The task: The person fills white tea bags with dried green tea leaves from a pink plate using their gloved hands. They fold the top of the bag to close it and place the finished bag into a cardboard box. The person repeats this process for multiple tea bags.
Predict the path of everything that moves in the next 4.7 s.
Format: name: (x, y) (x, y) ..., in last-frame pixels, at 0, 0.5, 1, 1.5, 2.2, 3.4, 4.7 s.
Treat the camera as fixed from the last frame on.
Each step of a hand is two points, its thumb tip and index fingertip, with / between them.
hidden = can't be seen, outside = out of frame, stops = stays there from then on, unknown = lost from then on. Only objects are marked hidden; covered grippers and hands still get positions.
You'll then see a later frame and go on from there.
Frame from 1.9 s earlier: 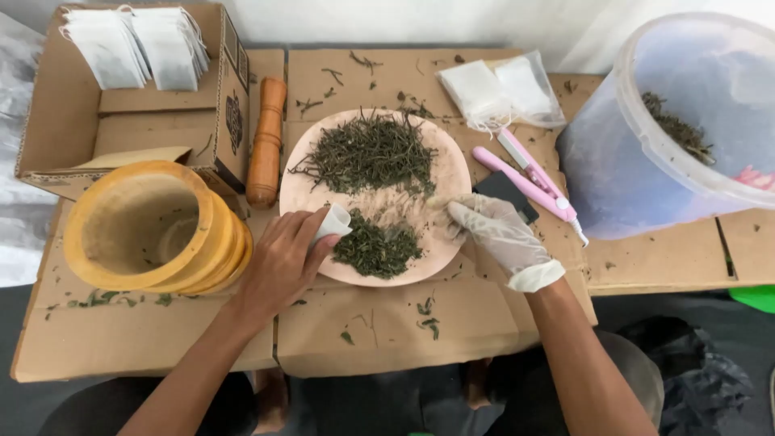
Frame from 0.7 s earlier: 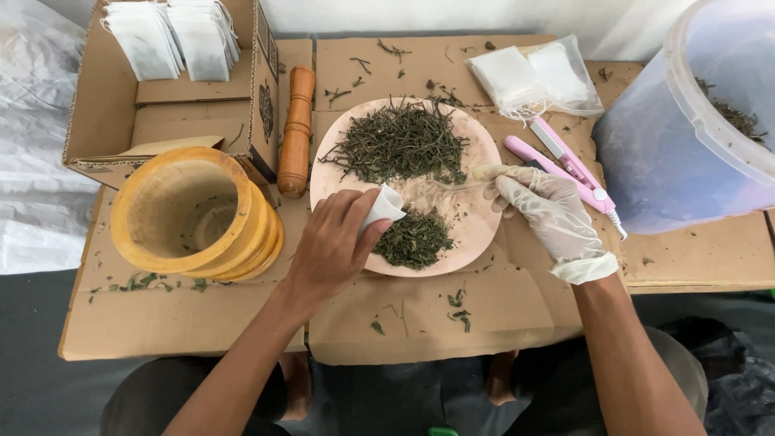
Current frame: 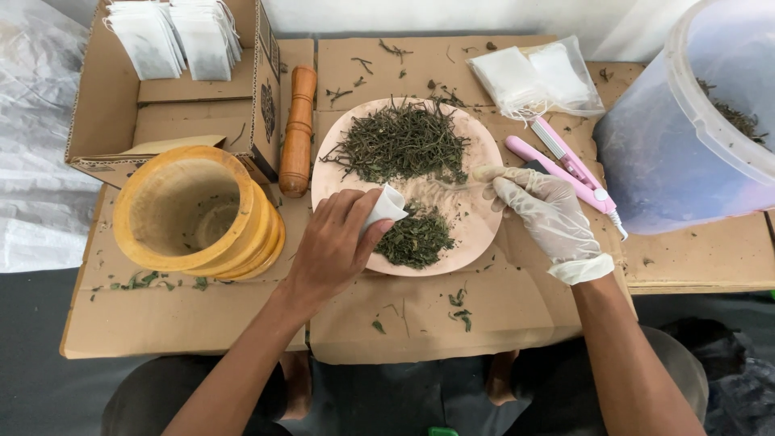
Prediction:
clear plastic spoon: (458, 184) (462, 180) (458, 183) (450, 209) (452, 204) (448, 195) (440, 202)
right hand: (499, 184)/(489, 172) (505, 176)/(495, 164) (492, 183)/(483, 173) (476, 195)/(467, 195) (489, 180)/(480, 185) (491, 181)/(478, 179) (480, 201)/(470, 190)

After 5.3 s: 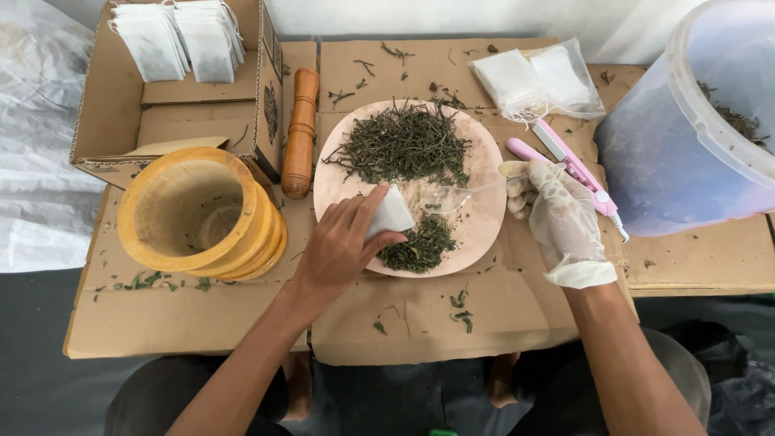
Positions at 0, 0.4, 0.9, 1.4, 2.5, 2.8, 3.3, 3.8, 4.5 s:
white tea bag: (390, 213) (388, 213) (387, 212) (389, 212) (399, 223) (397, 226) (396, 225) (391, 219) (374, 211)
clear plastic spoon: (475, 190) (495, 191) (479, 202) (471, 196) (450, 204) (440, 209) (434, 226) (439, 217) (472, 191)
left hand: (411, 238)/(392, 183) (406, 236)/(388, 188) (404, 234)/(387, 189) (405, 233)/(389, 190) (412, 242)/(401, 200) (411, 243)/(402, 203) (405, 242)/(402, 207) (402, 236)/(395, 200) (392, 229)/(375, 190)
right hand: (530, 156)/(506, 162) (531, 162)/(516, 169) (503, 177)/(494, 186) (517, 170)/(503, 178) (491, 176)/(475, 184) (464, 187)/(452, 195) (468, 211)/(452, 215) (488, 205)/(467, 204) (521, 181)/(500, 180)

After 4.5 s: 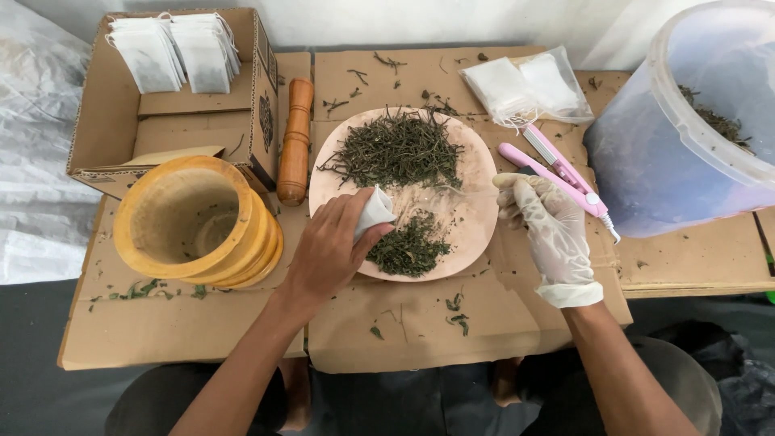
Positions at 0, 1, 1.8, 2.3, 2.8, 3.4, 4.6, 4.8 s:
white tea bag: (374, 212) (380, 214) (381, 215) (382, 214) (381, 214) (376, 199) (389, 218) (395, 219)
clear plastic spoon: (470, 191) (463, 206) (464, 204) (464, 202) (467, 198) (452, 206) (453, 196) (444, 205)
left hand: (391, 229)/(374, 191) (394, 227)/(382, 197) (394, 227)/(384, 198) (395, 227)/(385, 198) (396, 227)/(384, 198) (387, 212)/(377, 185) (408, 238)/(390, 194) (411, 239)/(396, 196)
right hand: (517, 181)/(497, 180) (507, 187)/(493, 189) (507, 185)/(494, 190) (505, 186)/(491, 188) (507, 183)/(492, 182) (474, 189)/(470, 193) (506, 172)/(488, 177) (488, 188)/(472, 194)

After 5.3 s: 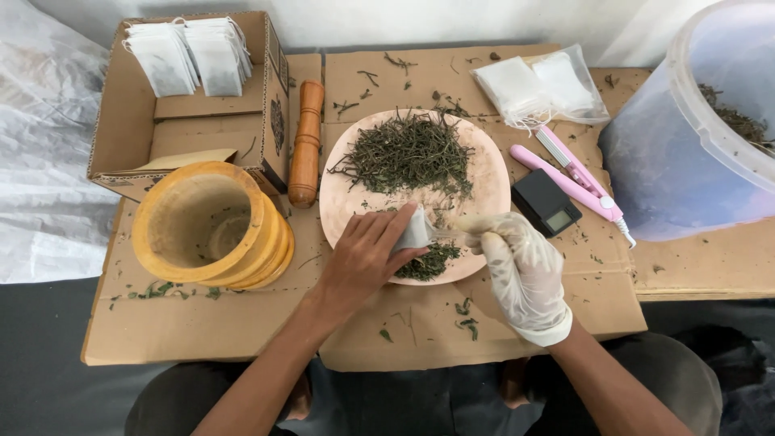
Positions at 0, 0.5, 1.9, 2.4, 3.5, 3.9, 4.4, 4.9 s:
white tea bag: (413, 229) (413, 225) (399, 216) stops
clear plastic spoon: (453, 235) (452, 237) (481, 220) (482, 214) (457, 203) (455, 206) (456, 207) (443, 217)
left hand: (427, 252)/(417, 207) (419, 243)/(412, 203) (416, 234)/(398, 195) (418, 236)/(400, 196) (420, 239)/(399, 202) (417, 237)/(397, 201) (417, 235)/(399, 193) (412, 235)/(401, 193)
right hand: (487, 228)/(470, 226) (499, 257)/(479, 243) (518, 186)/(506, 199) (519, 182)/(508, 196) (507, 194)/(490, 191) (506, 201)/(491, 200) (506, 201)/(490, 194) (496, 215)/(476, 210)

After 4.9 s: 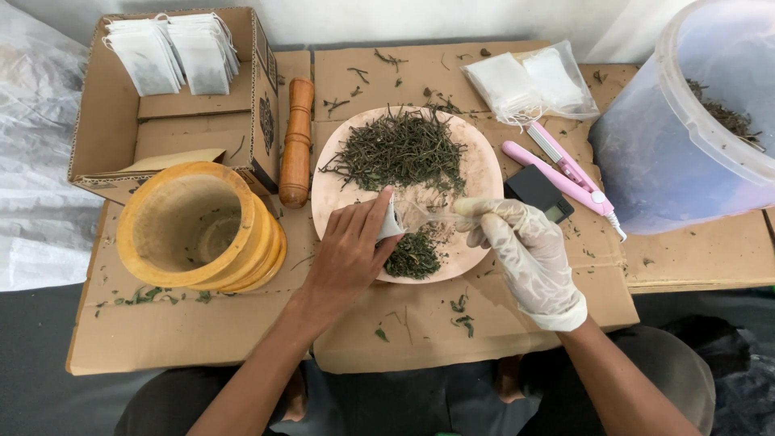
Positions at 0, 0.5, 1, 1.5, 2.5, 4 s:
white tea bag: (390, 220) (395, 227) (401, 226) (383, 213) (360, 206) (379, 223)
clear plastic spoon: (435, 216) (426, 235) (436, 228) (457, 197) (469, 199) (466, 199)
left hand: (404, 233)/(392, 191) (403, 236)/(400, 198) (413, 239)/(403, 199) (402, 226)/(385, 190) (374, 202)/(367, 186) (396, 235)/(381, 203)
right hand: (488, 212)/(467, 207) (459, 243)/(445, 237) (478, 225)/(462, 222) (512, 213)/(489, 200) (507, 181)/(489, 181) (517, 164)/(495, 173)

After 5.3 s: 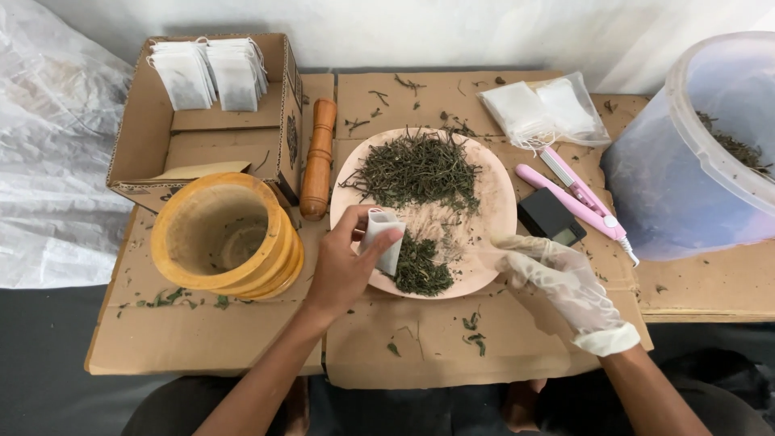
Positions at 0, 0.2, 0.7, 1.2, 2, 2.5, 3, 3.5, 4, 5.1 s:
white tea bag: (384, 240) (386, 240) (406, 257) (437, 249) (452, 245) (447, 241) (428, 235) (393, 227) (389, 234) (412, 260)
clear plastic spoon: (477, 246) (489, 246) (481, 253) (505, 266) (509, 267) (499, 260) (483, 249) (474, 259) (470, 253) (466, 255)
left hand: (405, 238)/(387, 218) (402, 228)/(386, 228) (420, 243)/(400, 244) (428, 253)/(420, 240) (437, 263)/(430, 250) (429, 255)/(424, 249) (421, 247)/(420, 247) (391, 228)/(394, 223) (382, 232)/(385, 232) (426, 265)/(419, 245)
right hand: (501, 258)/(497, 250) (509, 255)/(508, 244) (459, 274)/(466, 249) (411, 270)/(412, 255) (427, 269)/(430, 249) (427, 260)/(429, 244) (438, 255)/(439, 240) (470, 267)/(477, 250) (479, 265)/(481, 256) (475, 260)/(475, 247)

